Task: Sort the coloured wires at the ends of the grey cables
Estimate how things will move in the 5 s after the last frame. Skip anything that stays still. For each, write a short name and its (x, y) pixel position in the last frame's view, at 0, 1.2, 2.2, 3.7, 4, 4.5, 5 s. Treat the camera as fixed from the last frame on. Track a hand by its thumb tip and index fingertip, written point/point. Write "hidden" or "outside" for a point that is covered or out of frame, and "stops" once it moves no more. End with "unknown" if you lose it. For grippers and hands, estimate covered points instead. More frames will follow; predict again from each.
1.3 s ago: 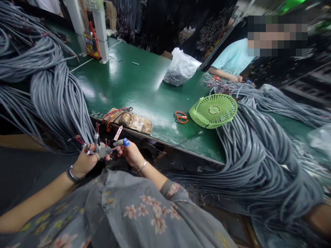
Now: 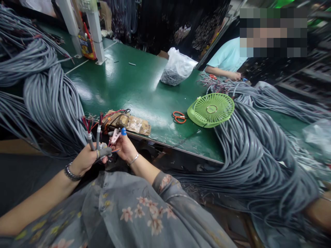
bunch of grey cables with coloured wire ends: (98, 148) (99, 151) (99, 159) (96, 149) stops
left hand: (114, 149)/(105, 159) (110, 152)/(108, 159) (111, 162)/(108, 166) (111, 149)/(108, 158) stops
right hand: (121, 123)/(111, 135) (116, 124)/(113, 131) (107, 154)/(111, 153) (119, 130)/(116, 138) (117, 125)/(111, 133) (122, 124)/(112, 134) (118, 125)/(111, 134)

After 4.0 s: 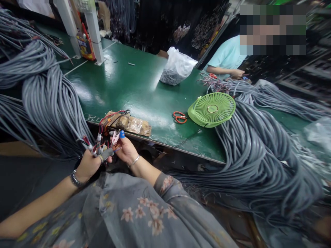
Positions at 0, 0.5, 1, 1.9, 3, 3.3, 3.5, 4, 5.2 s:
bunch of grey cables with coloured wire ends: (98, 151) (97, 152) (97, 153) (94, 157) (96, 155) (95, 160) (97, 163) (93, 157) (95, 156)
left hand: (111, 152)/(109, 160) (111, 152)/(109, 160) (111, 151)/(109, 160) (107, 152)/(107, 162) (107, 152)/(108, 161) (105, 157)/(106, 164) (107, 160)/(107, 166) (105, 156)/(105, 164) (106, 157)/(105, 162)
right hand: (117, 126)/(111, 134) (122, 125)/(112, 135) (118, 126)/(111, 135) (117, 129)/(112, 135) (121, 127)/(113, 137) (110, 153)/(111, 151) (106, 154)/(109, 153) stops

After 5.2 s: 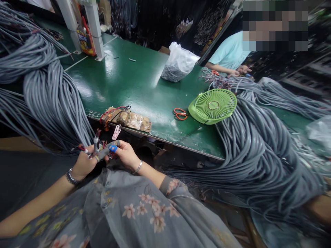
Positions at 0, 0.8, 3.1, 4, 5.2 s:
left hand: (107, 152)/(106, 157) (112, 145)/(108, 154) (111, 145)/(109, 152) (111, 149)/(107, 157) unknown
right hand: (106, 147)/(110, 149) (115, 128)/(115, 137) (118, 121)/(111, 131) (112, 140)/(112, 144) (117, 122)/(113, 132)

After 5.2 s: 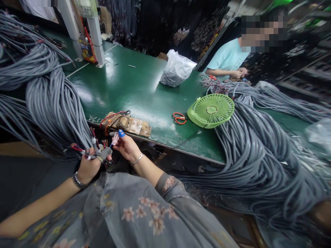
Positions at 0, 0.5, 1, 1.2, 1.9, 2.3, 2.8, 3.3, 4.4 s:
bunch of grey cables with coloured wire ends: hidden (96, 155) (94, 155) (96, 154) (95, 156) (90, 155) (112, 166) (69, 174) (40, 176)
single grey cable with coloured wire ends: hidden hidden hidden hidden hidden hidden hidden (110, 159) (94, 165)
right hand: (117, 126)/(113, 136) (120, 127)/(112, 137) (119, 129)/(113, 139) (118, 128)/(112, 138) (121, 128)/(112, 138) (123, 136)/(120, 143) (107, 167)/(105, 168) (118, 160)/(116, 161) (93, 179)/(93, 173)

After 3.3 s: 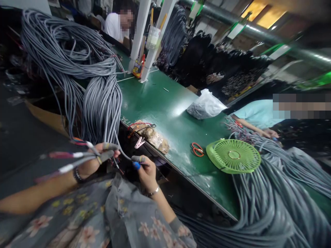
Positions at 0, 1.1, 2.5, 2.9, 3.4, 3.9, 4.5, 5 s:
bunch of grey cables with coloured wire ends: (96, 154) (86, 145) (104, 163) (99, 141) (113, 145) (114, 156) (124, 158) (115, 147)
single grey cable with coloured wire ends: (127, 157) (110, 156) (154, 157) (121, 154) hidden hidden hidden hidden
left hand: (115, 152)/(117, 152) (96, 136)/(107, 137) (112, 158)/(112, 155) (113, 140)/(116, 147) (131, 153)/(128, 150) (124, 159)/(120, 161) unknown
right hand: (133, 162)/(130, 161) (105, 169)/(107, 162) (139, 148)/(134, 147) (111, 160)/(116, 163) (113, 160)/(117, 161) (123, 156)/(120, 154) (127, 153)/(130, 155) (129, 152)/(130, 156)

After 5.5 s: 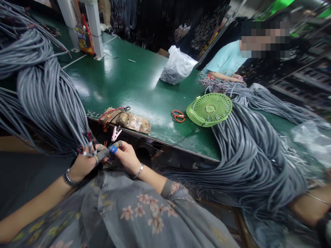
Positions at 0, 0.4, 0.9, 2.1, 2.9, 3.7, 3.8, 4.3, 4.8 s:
bunch of grey cables with coloured wire ends: (92, 153) (93, 149) (97, 144) (98, 147) (94, 149) (91, 153) (92, 152) (97, 156) (102, 160)
left hand: (110, 151)/(105, 159) (113, 153)/(105, 160) (116, 150)/(107, 156) (117, 148)/(109, 157) (113, 147)/(108, 156) (108, 147)/(106, 157) (108, 147)/(106, 156) unknown
right hand: (107, 148)/(113, 149) (120, 129)/(116, 139) (118, 121)/(111, 133) (118, 122)/(112, 132) (116, 123)/(111, 131) (117, 124)/(110, 131) (116, 125)/(111, 131) (119, 125)/(111, 134) (104, 152)/(108, 151)

